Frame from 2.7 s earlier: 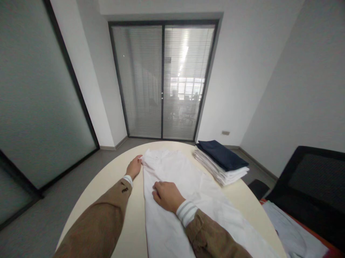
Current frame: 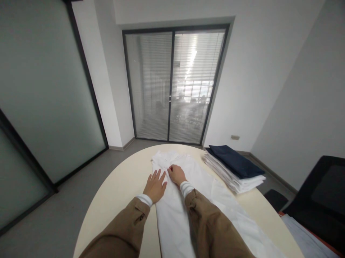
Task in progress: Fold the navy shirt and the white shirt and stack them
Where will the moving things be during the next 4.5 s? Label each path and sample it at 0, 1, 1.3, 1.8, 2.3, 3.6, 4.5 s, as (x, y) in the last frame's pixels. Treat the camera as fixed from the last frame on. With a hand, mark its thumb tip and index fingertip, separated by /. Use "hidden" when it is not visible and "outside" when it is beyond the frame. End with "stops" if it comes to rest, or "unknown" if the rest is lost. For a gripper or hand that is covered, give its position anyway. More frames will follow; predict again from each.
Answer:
white long-sleeved shirt: (181, 197) (182, 203) (181, 203) (183, 202) (187, 204) stops
left hand: (165, 183)/(165, 173) (165, 180)/(164, 171) (170, 190)/(166, 179) (170, 191)/(166, 178) (184, 195)/(178, 179) (171, 214)/(163, 209) (176, 201)/(168, 205)
right hand: (169, 169)/(169, 171) (176, 196)/(170, 181) (172, 190)/(169, 177) (191, 186)/(192, 175) (194, 186)/(195, 176) (213, 184)/(212, 180) (214, 184)/(213, 180)

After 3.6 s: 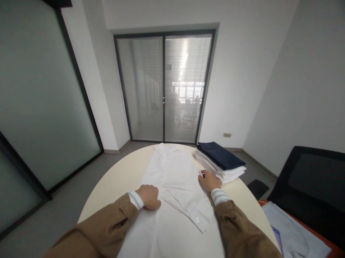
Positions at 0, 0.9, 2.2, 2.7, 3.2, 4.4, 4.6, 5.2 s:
white long-sleeved shirt: (175, 195) (176, 194) (177, 193) (175, 193) (168, 196) (164, 196) stops
left hand: (160, 203)/(153, 200) (165, 192)/(158, 196) (160, 187)/(163, 188) (164, 192)/(168, 185) (165, 190)/(168, 181) (156, 197)/(159, 199) (157, 198)/(161, 195) (157, 200)/(164, 194)
right hand: (200, 176)/(200, 173) (200, 175)/(200, 173) (199, 176)/(200, 177) (191, 169)/(189, 168) (174, 169)/(175, 162) (167, 203)/(163, 190) (164, 216)/(163, 194) (158, 232)/(165, 221)

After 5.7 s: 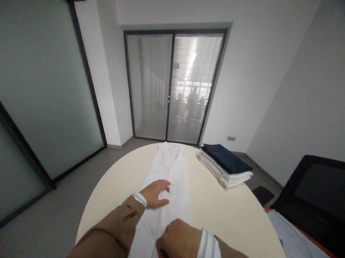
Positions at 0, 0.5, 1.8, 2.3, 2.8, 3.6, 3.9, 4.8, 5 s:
white long-sleeved shirt: (170, 196) (169, 196) (173, 196) (174, 197) (176, 198) (176, 189) stops
left hand: (166, 203)/(169, 194) (163, 200)/(165, 198) (170, 202)/(178, 189) (172, 195)/(174, 190) (175, 194)/(179, 182) stops
right hand: outside outside outside/(163, 257) (180, 193)/(177, 179) (181, 193)/(179, 183) (176, 162)/(178, 155) (177, 160)/(178, 155) (170, 156)/(171, 157) (166, 157)/(169, 153)

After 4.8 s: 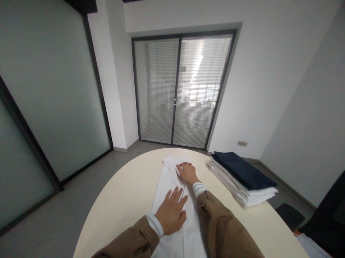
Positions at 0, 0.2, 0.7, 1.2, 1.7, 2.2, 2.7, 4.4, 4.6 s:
white long-sleeved shirt: (184, 205) (183, 204) (177, 202) (178, 203) (185, 206) (185, 210) (185, 215) stops
left hand: (186, 213)/(188, 198) (186, 214)/(188, 199) (186, 214)/(188, 199) (187, 215)/(188, 199) (186, 214)/(187, 195) (187, 193)/(185, 182) (186, 203)/(187, 190) (183, 198)/(187, 189) (184, 200)/(186, 188)
right hand: (178, 166)/(179, 167) (173, 167)/(176, 162) (176, 165)/(175, 162) (168, 172)/(165, 168) (180, 170)/(177, 168) (189, 201)/(190, 188) (184, 212)/(184, 195) outside outside

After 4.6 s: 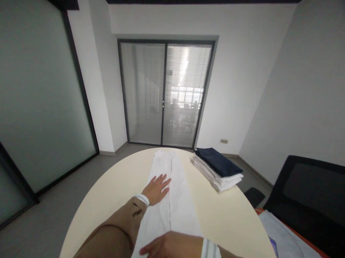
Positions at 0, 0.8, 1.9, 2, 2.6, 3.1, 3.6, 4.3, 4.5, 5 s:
white long-sleeved shirt: (169, 200) (168, 200) (167, 193) (167, 193) (168, 196) (169, 203) (168, 200) (166, 198) stops
left hand: (168, 188)/(171, 179) (153, 179)/(152, 175) (151, 170)/(151, 175) (152, 169)/(152, 173) (155, 163)/(152, 167) (152, 174)/(150, 176) (153, 171)/(152, 172) (156, 172)/(155, 168) (157, 174)/(156, 169) (158, 174)/(156, 171)
right hand: outside (168, 188)/(166, 178) unknown

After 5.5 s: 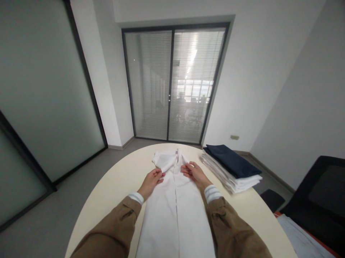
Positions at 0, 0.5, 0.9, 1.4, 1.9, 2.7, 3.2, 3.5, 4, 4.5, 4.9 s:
white long-sleeved shirt: (175, 199) (175, 200) (175, 205) (175, 209) (175, 209) (179, 208) (179, 208) (179, 209) (181, 209) stops
left hand: (164, 173)/(162, 173) (163, 173)/(161, 174) (160, 182)/(157, 183) (161, 182)/(159, 183) unknown
right hand: (186, 164)/(188, 164) (188, 163)/(187, 164) (190, 172)/(187, 171) (188, 182)/(188, 185) (190, 189)/(190, 191) (197, 179)/(196, 176) (196, 183)/(195, 181) (200, 192)/(196, 186) (197, 196)/(193, 192) (198, 194)/(193, 191) (202, 196)/(196, 192)

